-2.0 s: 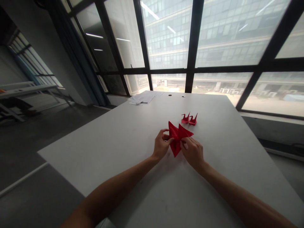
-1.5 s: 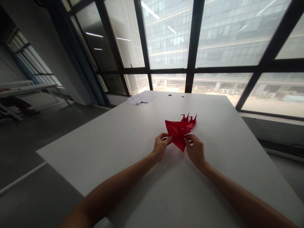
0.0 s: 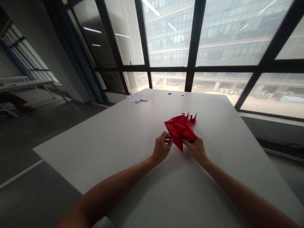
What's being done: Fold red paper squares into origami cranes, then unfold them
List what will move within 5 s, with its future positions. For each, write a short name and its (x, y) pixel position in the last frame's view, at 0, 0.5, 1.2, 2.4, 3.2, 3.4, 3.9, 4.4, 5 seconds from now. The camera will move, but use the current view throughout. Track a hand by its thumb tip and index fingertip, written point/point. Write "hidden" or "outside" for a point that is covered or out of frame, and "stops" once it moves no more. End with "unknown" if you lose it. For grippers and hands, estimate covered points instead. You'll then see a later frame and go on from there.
red origami paper: (180, 130) (178, 134) (182, 130) (168, 142) (163, 139) (165, 140) (160, 141) stops
left hand: (174, 137)/(172, 140) (171, 134)/(167, 136) (175, 138)/(170, 140) (167, 144)/(169, 139) (172, 141)/(167, 132) (173, 143)/(170, 133) (157, 133)/(154, 126) (146, 125)/(150, 126) (168, 141)/(165, 132)
right hand: (182, 139)/(184, 138) (188, 136)/(186, 139) (189, 133)/(188, 137) (170, 165)/(167, 163) (182, 136)/(180, 137) (179, 124)/(175, 125) stops

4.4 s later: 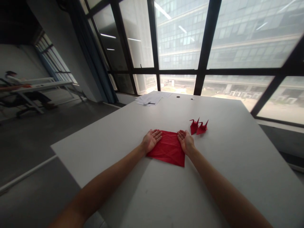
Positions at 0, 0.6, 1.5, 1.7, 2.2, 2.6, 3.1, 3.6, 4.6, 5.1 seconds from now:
red origami paper: (167, 148) (168, 148) (171, 153) (168, 149) (171, 145) stops
red origami crane paper: (202, 129) (202, 129) (202, 129) (202, 129) (204, 129) (202, 145) (203, 136) (199, 133) (205, 138) (204, 141)
left hand: (154, 130)/(158, 131) (176, 149)/(173, 138) (164, 130)/(166, 131) (160, 130)/(162, 129) (186, 127)/(188, 127) (201, 138)/(199, 138) (194, 133)/(192, 135) (192, 132)/(190, 135) (203, 142)/(203, 140) (203, 142)/(200, 143)
right hand: (185, 131)/(182, 131) (187, 131)/(182, 130) (184, 129)/(179, 129) (195, 122)/(194, 121) (207, 124)/(206, 126) (204, 137)/(202, 137) (212, 134)/(211, 136) (208, 139)/(207, 138) (205, 137)/(205, 138) (207, 137)/(206, 136)

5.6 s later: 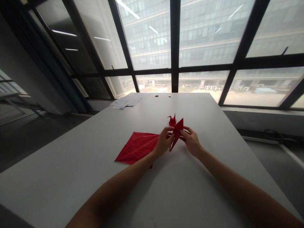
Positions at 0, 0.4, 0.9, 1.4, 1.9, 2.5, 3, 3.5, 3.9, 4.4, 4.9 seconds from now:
red origami crane paper: (177, 132) (177, 132) (177, 137) (176, 136) (173, 137) (178, 139) (176, 137) (177, 143) (178, 140) (178, 137) (176, 134)
left hand: (176, 135)/(174, 130) (176, 135)/(174, 132) (175, 134)/(174, 134) (174, 133)/(171, 135) (173, 131)/(170, 131) (175, 135)/(174, 135) (174, 134)/(174, 134) (177, 138)/(178, 136) (176, 136)/(175, 135) (173, 132)/(172, 132) (171, 132)/(169, 130)
right hand: (181, 130)/(181, 128) (178, 132)/(179, 132) (180, 132)/(180, 132) (181, 131)/(181, 131) (178, 132)/(179, 135) (179, 132)/(182, 136) (177, 136)/(178, 129) (176, 139)/(176, 135) (179, 137)/(178, 135) (180, 133)/(182, 131) (183, 130)/(181, 130)

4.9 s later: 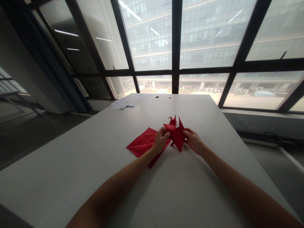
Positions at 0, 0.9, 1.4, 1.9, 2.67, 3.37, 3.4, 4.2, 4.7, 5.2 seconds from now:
red origami crane paper: (177, 135) (175, 137) (177, 136) (176, 138) (174, 136) (170, 135) (169, 134) (173, 135) (174, 135) (176, 131)
right hand: (184, 130)/(182, 131) (178, 135)/(180, 132) (179, 135)/(179, 134) (182, 135)/(182, 133) (181, 135)/(182, 130) (177, 137)/(177, 133) (177, 137)/(177, 133) (181, 132)/(180, 133) (183, 133)/(182, 135) (191, 128)/(190, 129)

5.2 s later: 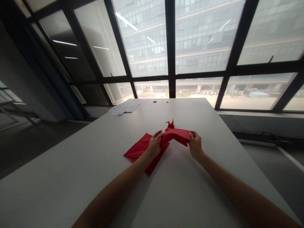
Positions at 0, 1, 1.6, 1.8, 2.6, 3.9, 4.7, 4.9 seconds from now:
red origami crane paper: (174, 136) (179, 141) (182, 142) (180, 143) (179, 142) (150, 146) (146, 151) (145, 152)
left hand: (163, 134)/(162, 130) (170, 139)/(169, 133) (170, 137)/(170, 135) (170, 136)/(168, 135) (168, 138)/(168, 130) (139, 144)/(139, 141) (128, 152)/(131, 142) (132, 145)/(133, 139)
right hand: (188, 132)/(187, 133) (192, 126)/(186, 137) (189, 130)/(189, 127) (188, 131)/(188, 124) (191, 129)/(190, 124) (163, 143)/(167, 133) (157, 148)/(162, 135) (157, 149)/(161, 136)

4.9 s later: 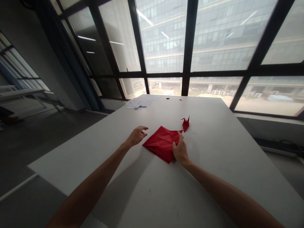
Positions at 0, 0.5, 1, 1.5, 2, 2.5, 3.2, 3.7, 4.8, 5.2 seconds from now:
left hand: (151, 135)/(152, 130) (169, 147)/(171, 138) (155, 137)/(155, 131) (157, 135)/(156, 130) (163, 144)/(167, 137) unknown
right hand: (174, 141)/(178, 130) (172, 140)/(172, 135) (167, 145)/(170, 137) (167, 145)/(170, 136) (167, 145)/(170, 136) (169, 145)/(168, 136) (165, 147)/(166, 137) (166, 150)/(166, 138) (165, 147)/(170, 136) (166, 147)/(174, 134)

